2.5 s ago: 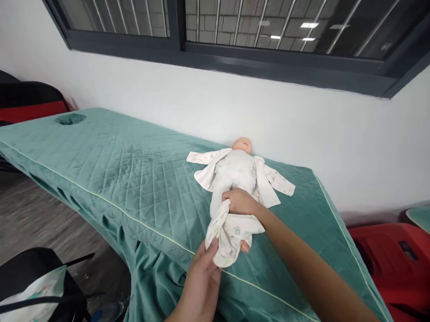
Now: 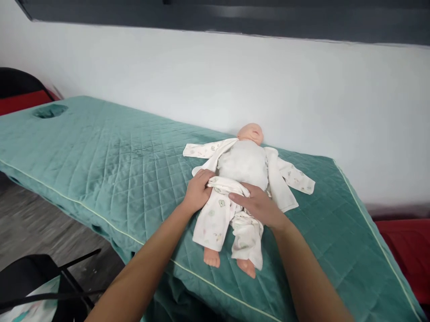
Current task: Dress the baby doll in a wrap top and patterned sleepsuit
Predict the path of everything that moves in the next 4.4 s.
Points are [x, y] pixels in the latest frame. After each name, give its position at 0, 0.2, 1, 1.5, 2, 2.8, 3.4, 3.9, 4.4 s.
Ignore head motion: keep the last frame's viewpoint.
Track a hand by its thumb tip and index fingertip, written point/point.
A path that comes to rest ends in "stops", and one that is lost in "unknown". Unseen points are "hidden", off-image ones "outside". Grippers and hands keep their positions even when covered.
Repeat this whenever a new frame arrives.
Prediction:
white patterned baby pants: [227, 216] [235, 213] [233, 214] [237, 205] stops
left hand: [212, 183]/[216, 182] [214, 185]/[216, 186] [234, 178]/[228, 181] [218, 158]/[214, 162] [224, 170]/[222, 172] [222, 171]/[219, 169] [220, 176]/[220, 171] [220, 180]/[221, 173] [219, 176]/[220, 169]
right hand: [231, 191]/[229, 191] [254, 177]/[252, 185] [252, 190]/[251, 185] [275, 176]/[274, 172] [265, 183]/[267, 182] [263, 189]/[269, 188] [266, 185]/[265, 185] [262, 192]/[265, 187] [261, 192]/[263, 191]

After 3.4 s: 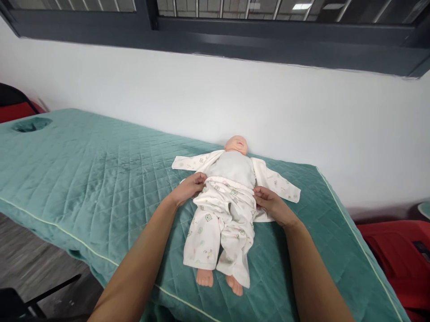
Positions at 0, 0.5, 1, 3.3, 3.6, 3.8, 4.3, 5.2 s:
left hand: [207, 189]/[207, 183] [207, 192]/[209, 185] [207, 189]/[208, 181] [218, 183]/[223, 180] [218, 184]/[221, 186] [220, 186]/[220, 187] [211, 179]/[211, 179] [222, 181]/[215, 182]

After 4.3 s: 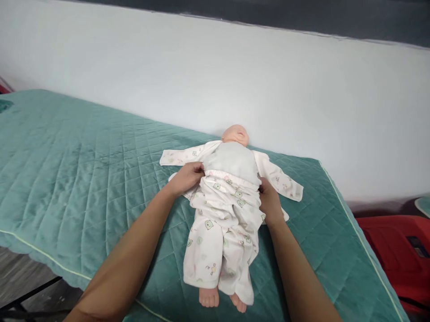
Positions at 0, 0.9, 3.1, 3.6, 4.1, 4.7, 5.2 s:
left hand: [205, 177]/[205, 176] [218, 180]/[210, 181] unknown
right hand: [251, 187]/[249, 183] [243, 193]/[251, 193] [251, 172]/[253, 171] [249, 170]/[249, 171] [249, 170]/[251, 176] [252, 159]/[258, 172] [253, 173]/[253, 176]

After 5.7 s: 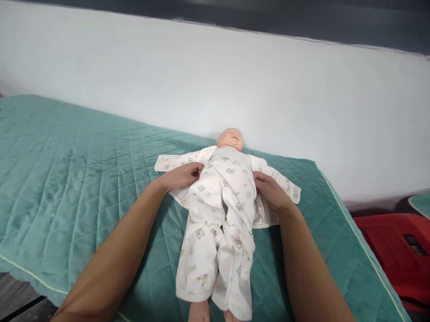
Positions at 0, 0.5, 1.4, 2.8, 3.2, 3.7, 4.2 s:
right hand: [249, 181]/[254, 185] [249, 178]/[252, 184] [249, 179]/[256, 184] [240, 179]/[238, 171] [242, 180]/[239, 169] [242, 181]/[238, 171] [242, 178]/[238, 170]

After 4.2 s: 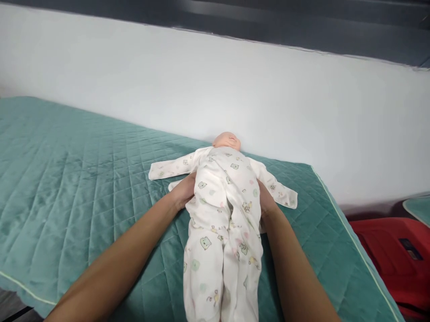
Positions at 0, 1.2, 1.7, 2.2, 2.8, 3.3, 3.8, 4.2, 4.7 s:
white patterned baby pants: [224, 229] [222, 232] [220, 232] [217, 234] [218, 226] stops
right hand: [239, 182]/[236, 174] [244, 182]/[242, 184] [249, 176]/[246, 175] [217, 166]/[225, 164] [233, 159]/[240, 168] [235, 156]/[243, 165] [227, 159]/[234, 167] [232, 157]/[241, 166] [235, 158]/[242, 164]

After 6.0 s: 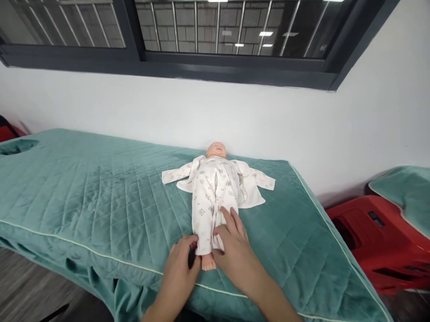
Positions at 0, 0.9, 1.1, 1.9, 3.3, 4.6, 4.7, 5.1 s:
left hand: [197, 254]/[200, 243] [186, 273]/[192, 258] [205, 266]/[216, 252] [193, 250]/[195, 236] [211, 189]/[213, 187] [181, 184]/[178, 185] [176, 182]/[175, 184] [168, 177]/[169, 182]
right hand: [222, 247]/[214, 242] [225, 265]/[213, 255] [244, 256]/[235, 235] [246, 271]/[237, 264] [230, 208]/[226, 207] [253, 194]/[258, 196] [255, 193]/[258, 197] [268, 185]/[266, 190]

